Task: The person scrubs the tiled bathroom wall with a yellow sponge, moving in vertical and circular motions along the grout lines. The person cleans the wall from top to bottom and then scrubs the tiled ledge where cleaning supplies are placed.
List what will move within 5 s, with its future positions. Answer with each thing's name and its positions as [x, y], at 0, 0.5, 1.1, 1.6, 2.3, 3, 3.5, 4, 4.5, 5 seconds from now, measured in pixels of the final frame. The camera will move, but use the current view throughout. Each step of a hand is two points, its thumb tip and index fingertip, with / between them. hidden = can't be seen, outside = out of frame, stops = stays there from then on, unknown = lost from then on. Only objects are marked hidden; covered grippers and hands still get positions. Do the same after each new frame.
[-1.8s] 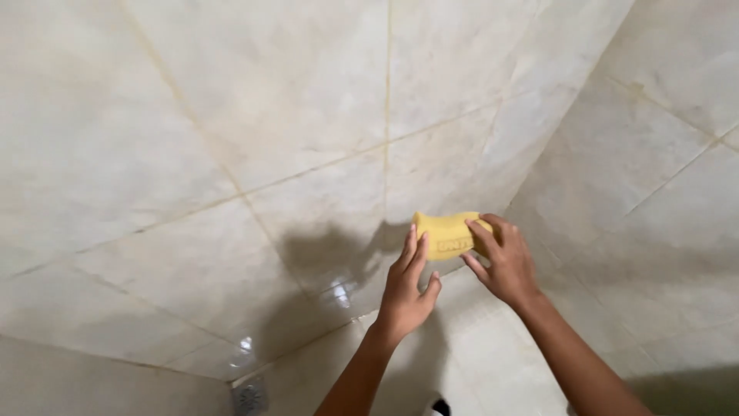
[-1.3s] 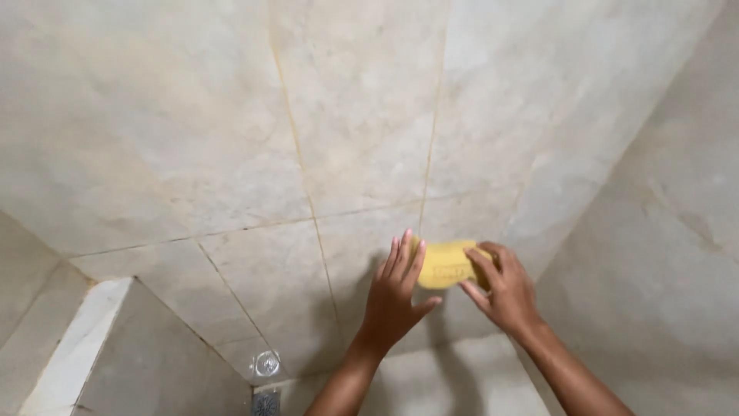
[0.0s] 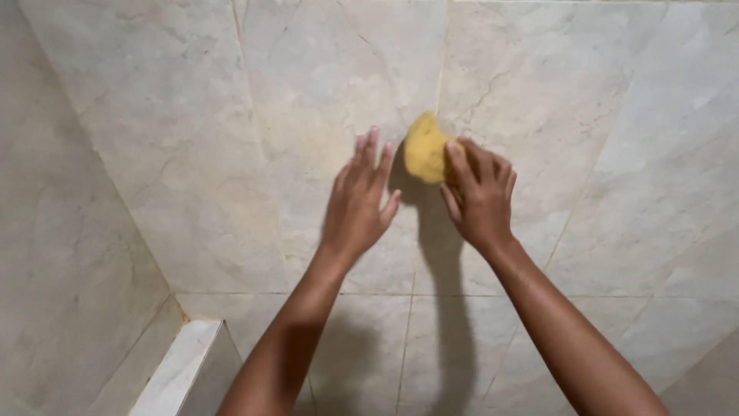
yellow sponge: [433, 151] [373, 110] [364, 128] [266, 114] [268, 137] [286, 201] [322, 145] [346, 183] [383, 169] [388, 171]
left hand: [399, 193]/[389, 141] [312, 195]/[290, 158] [284, 196]/[266, 163] [276, 196]/[254, 162] [245, 197]/[228, 162] [285, 230]/[256, 200] [320, 175]/[296, 138] [344, 206]/[321, 174] [374, 194]/[357, 159] [384, 194]/[362, 160]
right hand: [444, 188]/[448, 144] [384, 145]/[380, 107] [380, 157]/[371, 126] [284, 140]/[268, 111] [289, 159]/[270, 131] [312, 221]/[285, 202] [343, 169]/[334, 140] [368, 199]/[356, 176] [399, 198]/[395, 166] [408, 192]/[403, 167]

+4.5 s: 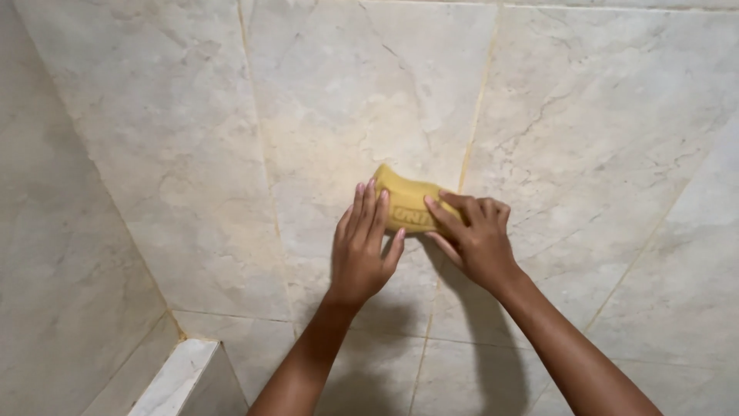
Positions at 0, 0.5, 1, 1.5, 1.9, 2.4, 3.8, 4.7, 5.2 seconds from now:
yellow sponge: [413, 202] [419, 205] [418, 199] [406, 237] [406, 225] [412, 189] [426, 200] [333, 239] [306, 202]
left hand: [400, 232]/[383, 190] [413, 232]/[389, 191] [413, 227]/[388, 184] [403, 260]/[383, 222] [404, 252]/[381, 207] [403, 210]/[391, 166] [421, 230]/[401, 186] [332, 266]/[305, 228] [311, 233]/[274, 187]
right hand: [430, 237]/[429, 200] [442, 230]/[438, 201] [442, 226]/[440, 194] [430, 259]/[423, 229] [431, 247]/[428, 218] [427, 217]/[434, 183] [444, 225]/[446, 196] [356, 262]/[349, 237] [333, 219]/[327, 191]

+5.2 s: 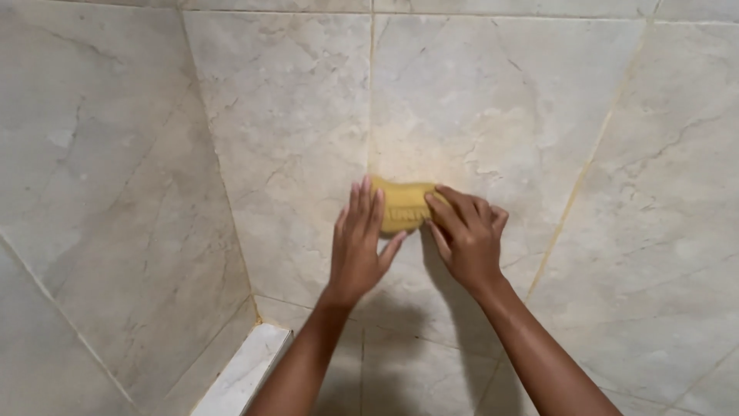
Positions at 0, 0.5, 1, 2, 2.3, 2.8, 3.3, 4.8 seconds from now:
yellow sponge: [405, 205] [389, 258] [437, 197] [502, 214] [505, 213] [509, 206] [505, 221] [520, 240]
left hand: [404, 235]/[377, 187] [382, 282]/[366, 248] [423, 226]/[411, 180] [494, 241]/[476, 193] [502, 242]/[479, 192] [495, 224]/[493, 191] [488, 243]/[486, 206] [501, 263]/[496, 226]
right hand: [430, 223]/[430, 195] [408, 278]/[404, 256] [466, 220]/[463, 193] [524, 237]/[528, 210] [523, 241]/[533, 209] [521, 230]/[525, 211] [517, 252]/[523, 226] [543, 271]/[548, 240]

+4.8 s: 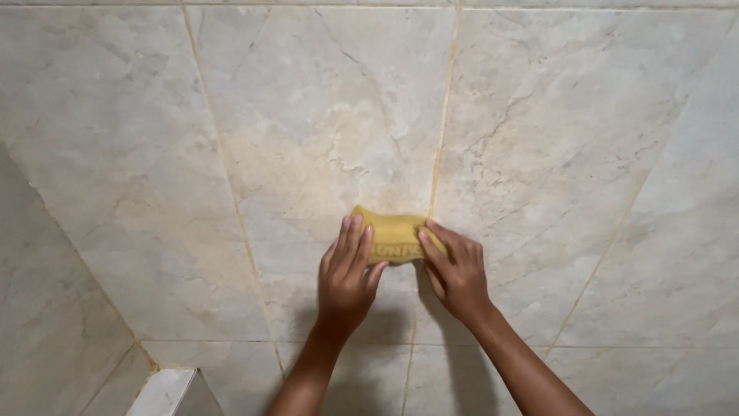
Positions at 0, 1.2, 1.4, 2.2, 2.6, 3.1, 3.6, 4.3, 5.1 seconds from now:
yellow sponge: [397, 236] [369, 285] [366, 286] [288, 313] [273, 281] [280, 348] [280, 263] [297, 291] [356, 328]
left hand: [384, 262]/[369, 227] [356, 309]/[344, 279] [350, 310]/[340, 278] [281, 341]/[260, 307] [265, 305]/[240, 267] [274, 377]/[256, 345] [270, 294]/[248, 254] [291, 322]/[268, 286] [341, 360]/[332, 324]
right hand: [425, 262]/[421, 232] [396, 308]/[387, 285] [393, 304]/[387, 281] [321, 330]/[304, 316] [302, 294]/[290, 273] [309, 360]/[294, 345] [317, 278]/[304, 255] [330, 300]/[320, 282] [388, 352]/[370, 324]

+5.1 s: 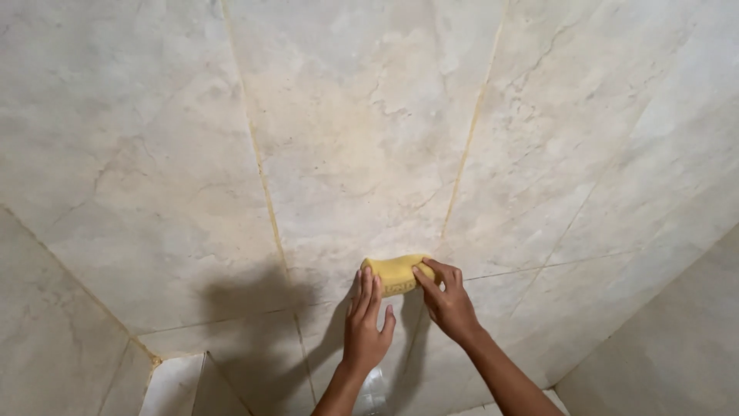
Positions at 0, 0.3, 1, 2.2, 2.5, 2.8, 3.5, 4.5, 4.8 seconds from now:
yellow sponge: [397, 274] [421, 228] [424, 219] [467, 206] [453, 254] [445, 286] [395, 287] [329, 305] [300, 234]
left hand: [387, 307]/[376, 273] [410, 268]/[397, 231] [411, 245]/[404, 215] [462, 239]/[447, 201] [449, 288]/[435, 255] [441, 320]/[428, 286] [391, 322]/[373, 288] [324, 337]/[300, 303] [303, 274]/[268, 239]
right hand: [429, 291]/[413, 267] [452, 243]/[452, 219] [454, 238]/[449, 213] [484, 220]/[489, 199] [472, 264]/[469, 245] [461, 298]/[459, 280] [412, 298]/[406, 282] [349, 315]/[337, 296] [333, 245]/[321, 223]

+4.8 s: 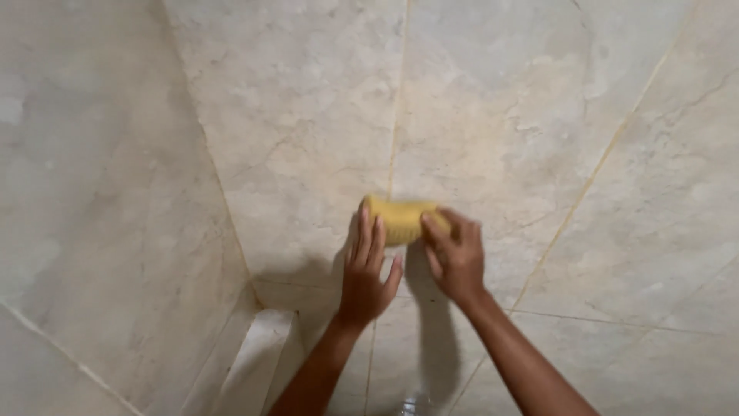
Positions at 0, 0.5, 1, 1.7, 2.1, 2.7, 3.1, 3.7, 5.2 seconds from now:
yellow sponge: [403, 221] [394, 119] [319, 156] [271, 110] [214, 146] [241, 153] [293, 160] [327, 177] [276, 206]
left hand: [397, 257]/[378, 217] [383, 148]/[360, 90] [315, 184]/[283, 141] [261, 134]/[253, 97] [221, 176]/[203, 137] [235, 178]/[222, 140] [294, 193]/[284, 151] [327, 202]/[308, 158] [271, 232]/[261, 201]
right hand: [428, 238]/[424, 215] [404, 145]/[408, 113] [341, 180]/[334, 151] [295, 140]/[284, 105] [245, 171]/[229, 142] [277, 173]/[255, 145] [323, 182]/[311, 156] [350, 191]/[339, 164] [304, 228]/[294, 204]

